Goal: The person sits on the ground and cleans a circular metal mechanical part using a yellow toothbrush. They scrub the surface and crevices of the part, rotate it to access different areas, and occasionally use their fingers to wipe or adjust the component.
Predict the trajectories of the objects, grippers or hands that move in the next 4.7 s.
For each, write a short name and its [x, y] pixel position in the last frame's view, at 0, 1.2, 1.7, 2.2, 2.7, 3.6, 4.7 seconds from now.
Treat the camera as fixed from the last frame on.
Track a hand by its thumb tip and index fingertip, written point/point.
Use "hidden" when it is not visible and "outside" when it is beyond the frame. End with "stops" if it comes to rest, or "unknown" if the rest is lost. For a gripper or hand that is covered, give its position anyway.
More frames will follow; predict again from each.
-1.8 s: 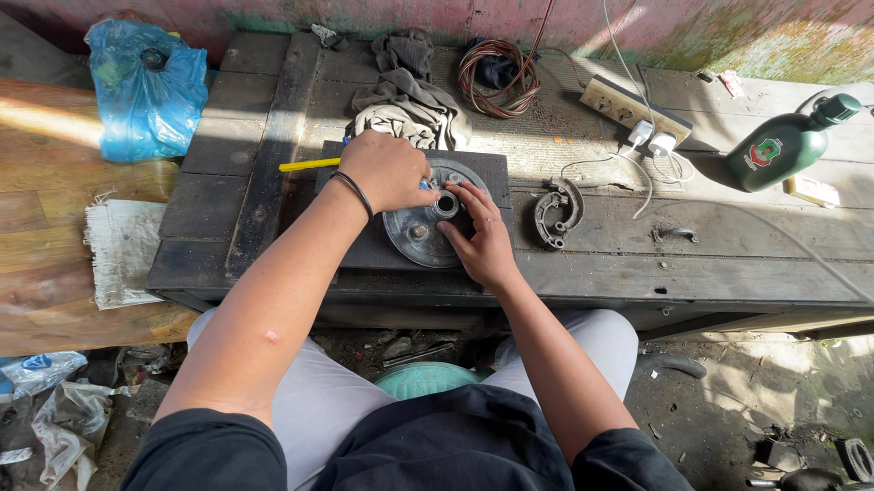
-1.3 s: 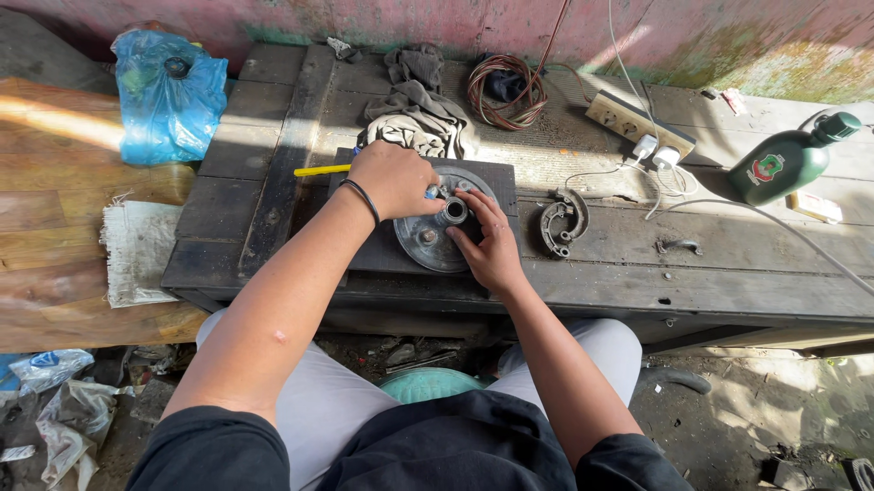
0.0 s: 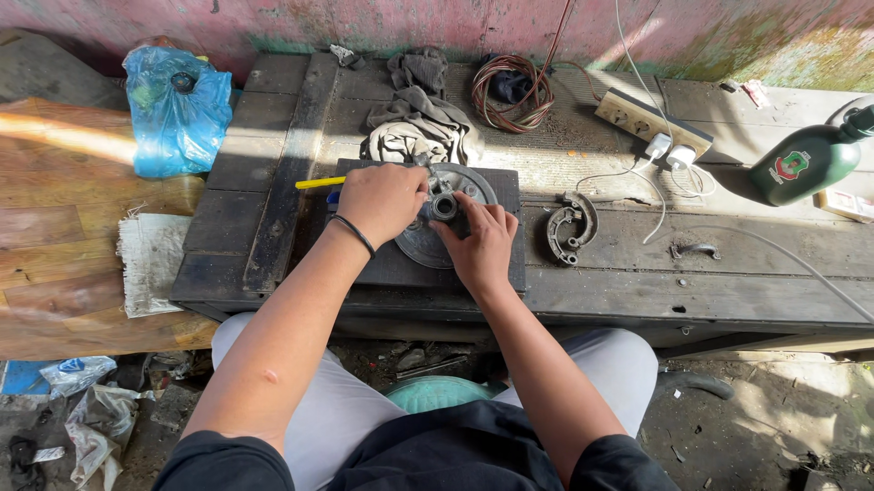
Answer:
blue-handled tool: [335, 198] [343, 220] [341, 256] [328, 257] [329, 252] hidden [431, 245]
left hand: [422, 193]/[416, 197] [427, 193]/[420, 209] [423, 215]/[421, 216] [408, 212]/[409, 213] [410, 210]/[413, 211] [441, 238]/[442, 249] [454, 248]/[456, 229]
right hand: [434, 227]/[457, 197] [431, 227]/[455, 199] [436, 233]/[450, 194] [430, 242]/[437, 168] [428, 232]/[476, 175] [445, 234]/[485, 198] [450, 227]/[489, 215]

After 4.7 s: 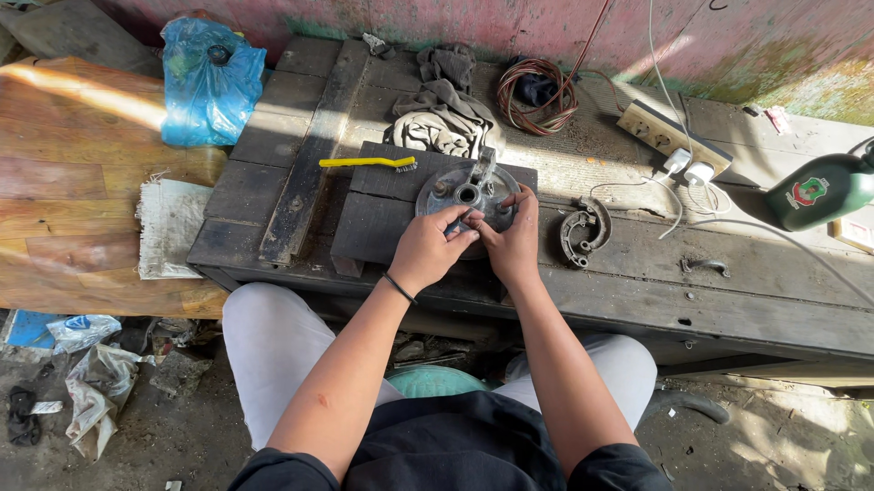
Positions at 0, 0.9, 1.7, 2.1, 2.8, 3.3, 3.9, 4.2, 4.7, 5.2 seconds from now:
blue-handled tool: [451, 230] hidden hidden [365, 242] [369, 231] [377, 252] [378, 247] [382, 263] [375, 231] [377, 231]
left hand: [473, 235]/[477, 217] [414, 170]/[420, 172] [446, 213]/[440, 183] [438, 193]/[446, 188] [449, 196]/[457, 193] [450, 206]/[457, 200] [450, 196]/[452, 188] [451, 208]/[454, 199] [456, 189]/[455, 175] [465, 189]/[463, 185]
right hand: [470, 216]/[509, 208] [489, 199]/[514, 191] [481, 190]/[499, 179] [491, 187]/[513, 181] stops

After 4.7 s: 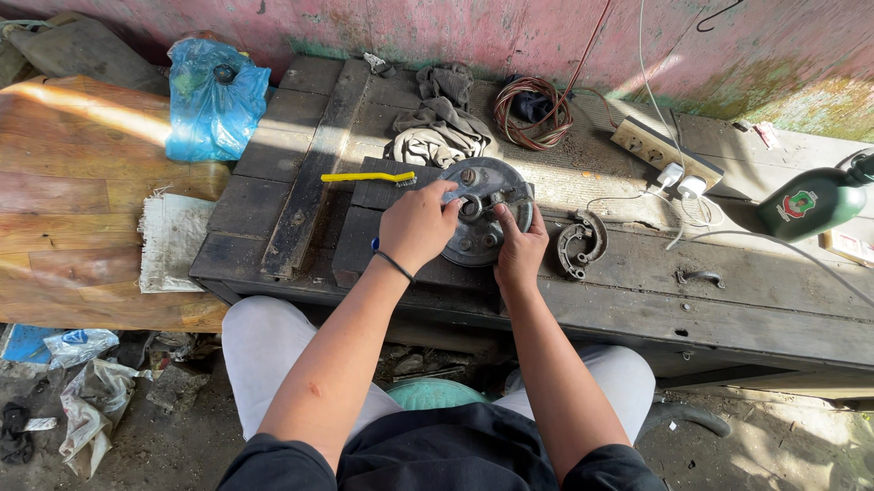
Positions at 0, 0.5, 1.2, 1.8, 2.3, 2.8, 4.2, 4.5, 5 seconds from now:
yellow brush: [367, 176] [367, 176] [367, 176] [367, 176] [367, 176] [367, 176] [406, 203] [406, 196] [452, 161]
blue-handled tool: [376, 244] [377, 245] [378, 246] [376, 215] [365, 169] [342, 244] [418, 279] stops
left hand: [455, 203]/[453, 189] [464, 203]/[462, 199] [463, 216]/[456, 198] [452, 218]/[463, 197] [446, 190]/[463, 172] [409, 221]/[408, 199] [402, 218]/[402, 224] [404, 214]/[404, 222] [447, 189]/[448, 193]

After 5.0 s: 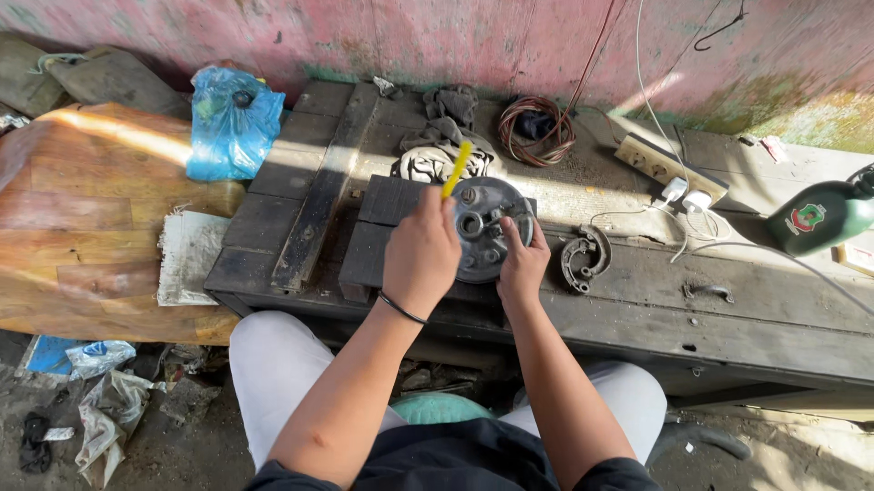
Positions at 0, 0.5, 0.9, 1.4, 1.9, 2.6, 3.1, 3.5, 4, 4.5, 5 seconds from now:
yellow brush: [453, 177] [381, 169] [391, 207] [382, 226] stops
blue-handled tool: [406, 285] [406, 285] [406, 285] [381, 205] hidden hidden [381, 207] [327, 251] [318, 266] [324, 257] [302, 262]
left hand: [448, 204]/[449, 208] [380, 189]/[378, 196] [386, 220]/[381, 205] [404, 252]/[393, 229] [435, 234]/[432, 235] [465, 240]/[461, 205] [457, 251]/[458, 216] [458, 253]/[458, 220] [459, 249]/[459, 223] [458, 251]/[459, 222] [454, 244]/[455, 222]
right hand: [504, 215]/[517, 211] [504, 212]/[514, 210] [512, 214]/[519, 216] [527, 211]/[511, 207] [524, 216]/[512, 212] [495, 215]/[513, 194] [489, 224]/[499, 201] [499, 220]/[507, 199] [502, 217]/[506, 198] [505, 219]/[508, 199] [493, 215]/[497, 195]

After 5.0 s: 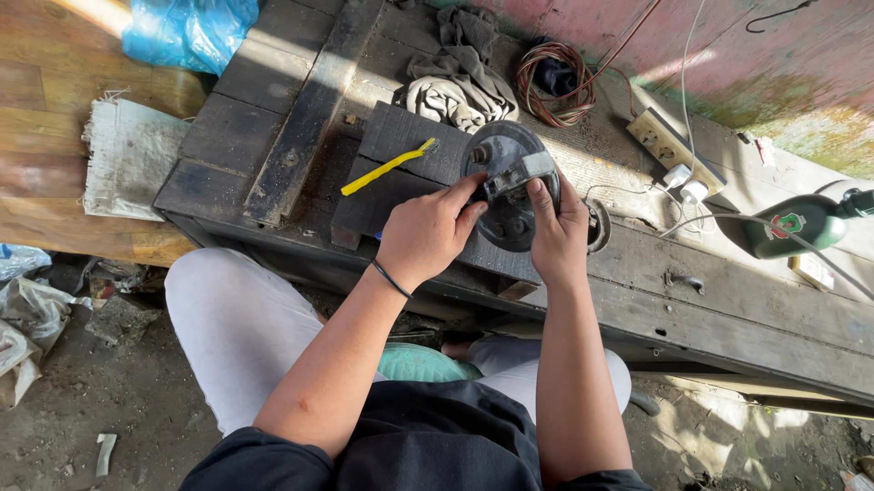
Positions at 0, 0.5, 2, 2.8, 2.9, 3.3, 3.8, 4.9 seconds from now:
round metal brake plate: [508, 184] [513, 183] [517, 179] [519, 182] [516, 183] [511, 180] [518, 181] [493, 175]
blue-handled tool: [380, 235] [390, 239] [396, 237] [398, 241] [398, 241] [398, 243] [398, 244] hidden
left hand: [482, 205]/[484, 179] [489, 209]/[488, 178] [493, 204]/[491, 170] [492, 206]/[492, 172] [488, 207]/[488, 174] [481, 208]/[484, 174] [488, 204]/[489, 172] [464, 194]/[467, 172]
right hand: [532, 179]/[536, 155] [543, 184]/[549, 159] [548, 175]/[553, 155] [542, 181]/[550, 158] [538, 181]/[547, 158] [532, 184]/[540, 159] [544, 178]/[550, 155] [509, 174]/[516, 152]

